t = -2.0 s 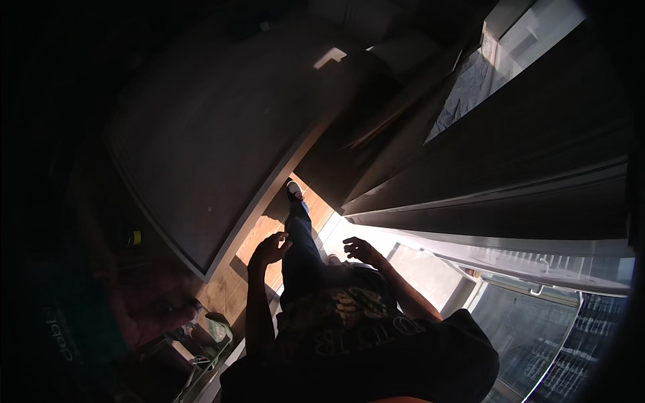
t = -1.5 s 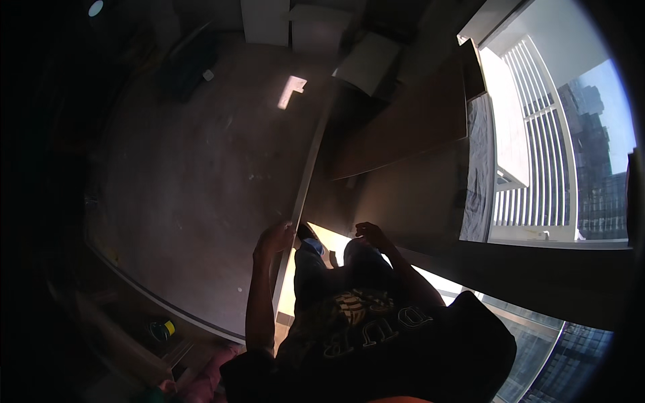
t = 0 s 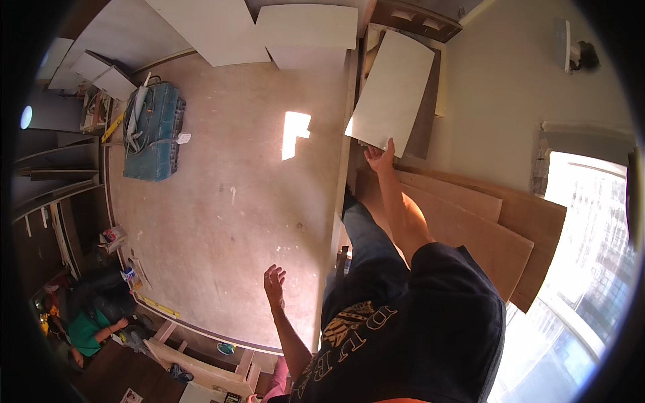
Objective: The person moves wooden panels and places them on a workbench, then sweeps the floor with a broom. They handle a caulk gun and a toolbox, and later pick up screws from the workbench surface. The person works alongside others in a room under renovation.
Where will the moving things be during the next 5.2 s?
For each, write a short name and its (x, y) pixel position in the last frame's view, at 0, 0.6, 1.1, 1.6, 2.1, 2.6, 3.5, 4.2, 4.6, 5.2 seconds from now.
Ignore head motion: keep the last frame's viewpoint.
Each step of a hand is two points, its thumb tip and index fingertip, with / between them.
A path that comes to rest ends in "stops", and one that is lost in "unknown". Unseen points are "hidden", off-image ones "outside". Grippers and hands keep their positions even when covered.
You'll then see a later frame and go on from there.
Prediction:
short white panel: (391, 93) (402, 80) (388, 89) stops
left hand: (274, 271)/(275, 265) (305, 278)/(308, 276) (290, 263)/(292, 259) (309, 272)/(311, 271) (301, 243)/(304, 240) (315, 234)/(313, 230) (321, 295)/(321, 290) (294, 286)/(295, 281) (306, 281)/(308, 279) (317, 263)/(317, 260)
right hand: (390, 138)/(380, 144) (409, 128)/(402, 131) (340, 144)/(338, 151) (328, 134)/(329, 137) (353, 165)/(354, 166) (335, 156)/(335, 157) (365, 207)/(365, 205) (387, 226)/(387, 224) (328, 59)/(325, 58) unknown

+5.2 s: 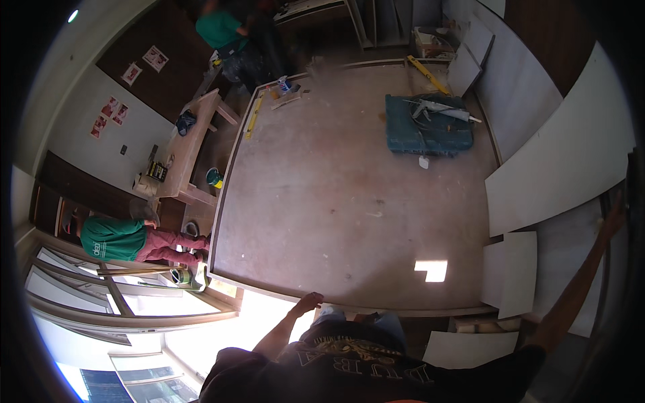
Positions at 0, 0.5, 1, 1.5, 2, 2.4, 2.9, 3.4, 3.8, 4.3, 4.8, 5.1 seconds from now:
long white panel: (564, 156) (569, 150) (574, 150) (564, 144) (572, 158) (546, 176) (525, 157) (474, 96) (496, 165) (501, 170) (519, 122) (513, 103)
left hand: (321, 300)/(322, 299) (322, 294)/(323, 294) (320, 298)/(321, 298) (327, 294)/(328, 291) (330, 301)/(333, 297) (409, 216)/(412, 212) (510, 48)/(504, 47) (450, 24)/(439, 25) (442, 13)/(432, 19) (444, 15)/(437, 19) unknown
right hand: (617, 194)/(621, 195) (617, 167)/(621, 172) (613, 167)/(608, 178) (612, 164)/(609, 170) (613, 172)/(611, 172) (600, 171)/(601, 165) (590, 162)/(589, 155) (553, 122)/(551, 113) (549, 109)/(549, 101) (549, 91)/(551, 83) (555, 103)/(559, 103) (554, 108)/(564, 118)

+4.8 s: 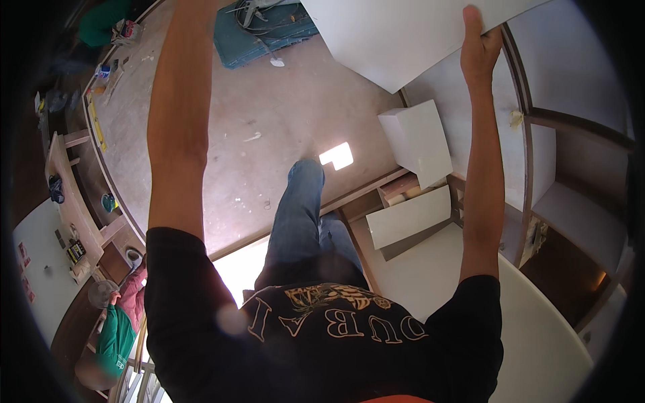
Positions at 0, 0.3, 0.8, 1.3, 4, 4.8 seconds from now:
long white panel: (398, 30) outside outside outside (303, 395) (333, 329)
right hand: (465, 13)/(469, 4) (465, 23)/(475, 20) (482, 72)/(460, 60) (434, 45)/(427, 50) (231, 330)/(226, 321) (298, 292)/(298, 285)

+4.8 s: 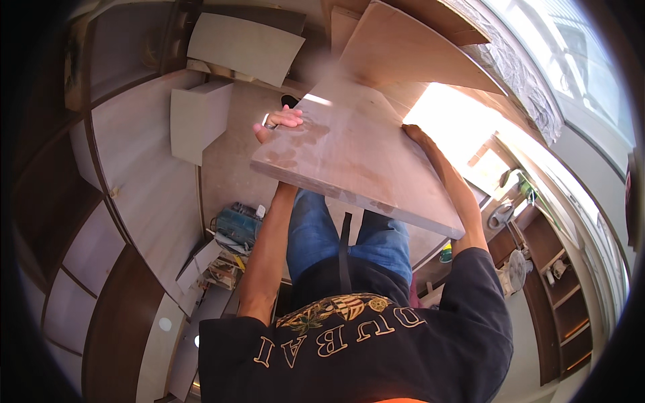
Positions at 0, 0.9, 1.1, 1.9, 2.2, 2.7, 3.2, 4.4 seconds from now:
long white panel: (358, 151) (357, 119) (360, 114) (397, 66) (400, 59) (364, 71) (306, 187) hidden
left hand: (255, 127)/(292, 127) (278, 97)/(310, 99) (280, 93)/(312, 94) (322, 40)/(330, 39) (346, 37)/(341, 30) (342, 65)/(337, 56) (215, 195)/(213, 180) (244, 252)/(249, 247)
right hand: (401, 121)/(392, 123) (401, 105)/(392, 107) (404, 102)/(394, 104) (429, 88)/(422, 90) (437, 88)/(431, 89) (416, 102)/(412, 99) (197, 199)/(202, 205) (209, 204)/(215, 193)

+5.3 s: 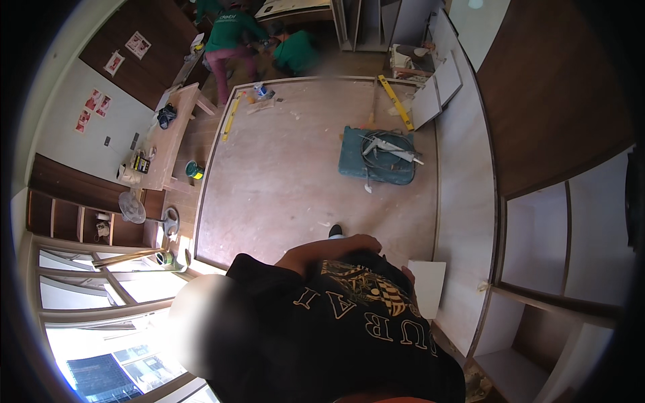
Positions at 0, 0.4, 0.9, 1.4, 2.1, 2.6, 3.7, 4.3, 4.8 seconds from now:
left hand: (374, 259)/(373, 255) (360, 248)/(361, 247) (350, 241)/(350, 240) (347, 241)/(349, 239) (336, 244)/(337, 243) (336, 243)/(338, 243) (314, 221)/(316, 222) (279, 166)/(280, 168) (299, 107)/(300, 110)
right hand: (404, 268)/(402, 265) (400, 267)/(396, 266) (392, 256)/(388, 258) (383, 262)/(386, 266) (373, 260)/(373, 258) (373, 259)/(374, 259) (364, 238)/(364, 238) (338, 153)/(338, 159) (350, 130)/(349, 135)

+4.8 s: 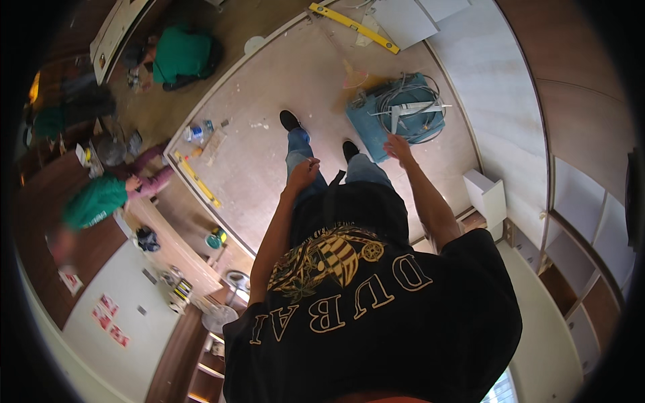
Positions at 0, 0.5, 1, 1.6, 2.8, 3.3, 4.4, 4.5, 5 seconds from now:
straw broom with wooden handle: (350, 71) (350, 71) (350, 71) (350, 71) (365, 45) (370, 2) (437, 27) (441, 34) (425, 45)
left hand: (316, 165)/(316, 161) (248, 86)/(251, 88) (243, 52)/(244, 52) (252, 51)/(252, 50) (250, 43)/(250, 45) (241, 34)/(241, 38) (240, 21)/(240, 25) (240, 22)/(240, 25) (235, 19)/(235, 23)
right hand: (386, 136)/(384, 137) (339, 134)/(338, 135) (338, 54)/(335, 56) (322, 55)/(320, 58) (343, 26)/(336, 29) outside/(338, 1) outside/(400, 4) (416, 3)/(409, 7) (413, 29)/(409, 29)

